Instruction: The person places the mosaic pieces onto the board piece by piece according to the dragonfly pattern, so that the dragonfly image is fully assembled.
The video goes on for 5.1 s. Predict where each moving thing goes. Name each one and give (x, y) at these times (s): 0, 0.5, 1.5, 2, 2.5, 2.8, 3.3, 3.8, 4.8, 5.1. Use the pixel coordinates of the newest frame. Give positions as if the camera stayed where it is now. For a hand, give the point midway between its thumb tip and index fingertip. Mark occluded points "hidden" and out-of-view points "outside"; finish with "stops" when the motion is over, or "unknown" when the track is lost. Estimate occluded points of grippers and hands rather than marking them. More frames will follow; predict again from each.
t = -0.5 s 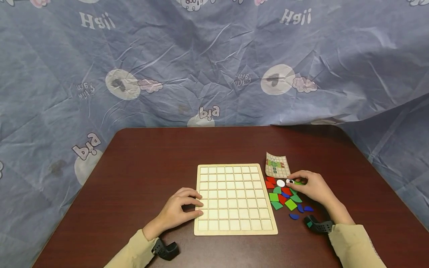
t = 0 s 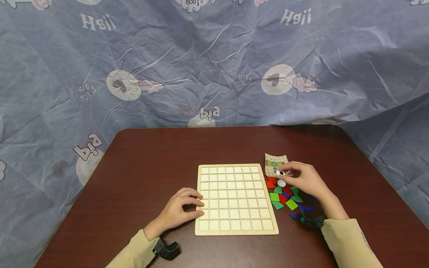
white googly-eye disc: (281, 173) (244, 167) (222, 176) stops
right hand: (283, 174) (246, 168) (224, 176) (224, 177) (224, 177) (229, 172) (259, 168) (283, 170) (286, 183) (285, 183)

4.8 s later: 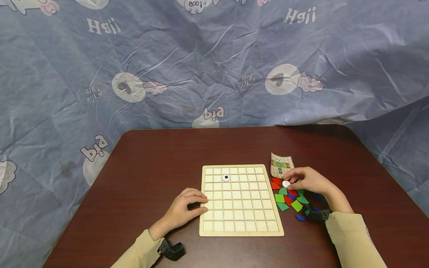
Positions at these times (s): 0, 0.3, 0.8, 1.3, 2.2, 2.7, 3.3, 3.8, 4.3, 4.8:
white googly-eye disc: (286, 184) (286, 184) (287, 184) (286, 179) (259, 167) (241, 169) (235, 176) stops
right hand: (291, 184) (290, 184) (291, 184) (289, 181) (265, 170) (247, 168) (241, 175) (240, 177) (241, 176) (250, 174)

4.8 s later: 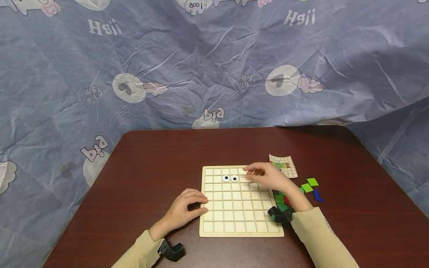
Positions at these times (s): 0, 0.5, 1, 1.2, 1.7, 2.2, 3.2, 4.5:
green quarter-circle piece: (283, 192) (283, 192) (283, 192) (283, 192) (282, 191) (283, 191) (259, 181) (227, 186)
right hand: (250, 174) (271, 179) (286, 189) (288, 190) (289, 191) (289, 192) (265, 178) (233, 183)

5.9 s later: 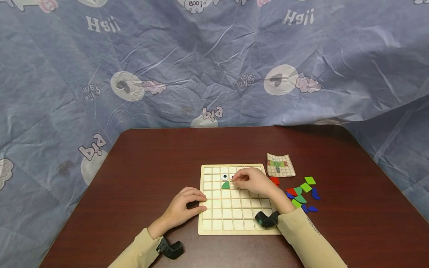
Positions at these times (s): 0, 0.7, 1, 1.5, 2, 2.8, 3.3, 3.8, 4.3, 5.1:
green quarter-circle piece: (298, 191) (298, 191) (298, 191) (298, 191) (298, 191) (298, 191) (297, 191) (295, 193) (290, 186) (270, 180)
right hand: (238, 183) (262, 186) (276, 188) (297, 187) (301, 189) (303, 191) (300, 192) (301, 193) (295, 189) (272, 179)

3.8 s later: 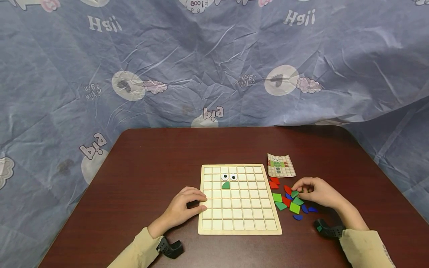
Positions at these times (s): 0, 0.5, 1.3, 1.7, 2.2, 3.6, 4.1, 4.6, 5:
green quarter-circle piece: (295, 194) (290, 186) (270, 180) (251, 180) (236, 182) (233, 186) stops
right hand: (301, 194) (295, 189) (272, 179) (256, 177) (241, 180) (237, 185) (242, 183) (257, 179) (277, 178)

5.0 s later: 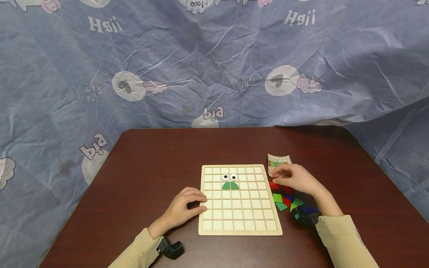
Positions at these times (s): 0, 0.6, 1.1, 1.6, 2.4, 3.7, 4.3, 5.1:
lime green square piece: (311, 181) (311, 181) (311, 181) (310, 180) (311, 180) (271, 169) (250, 179) (243, 185)
right hand: (277, 178) (306, 172) (315, 176) (314, 179) (312, 180) (274, 169) (255, 180) (249, 186)

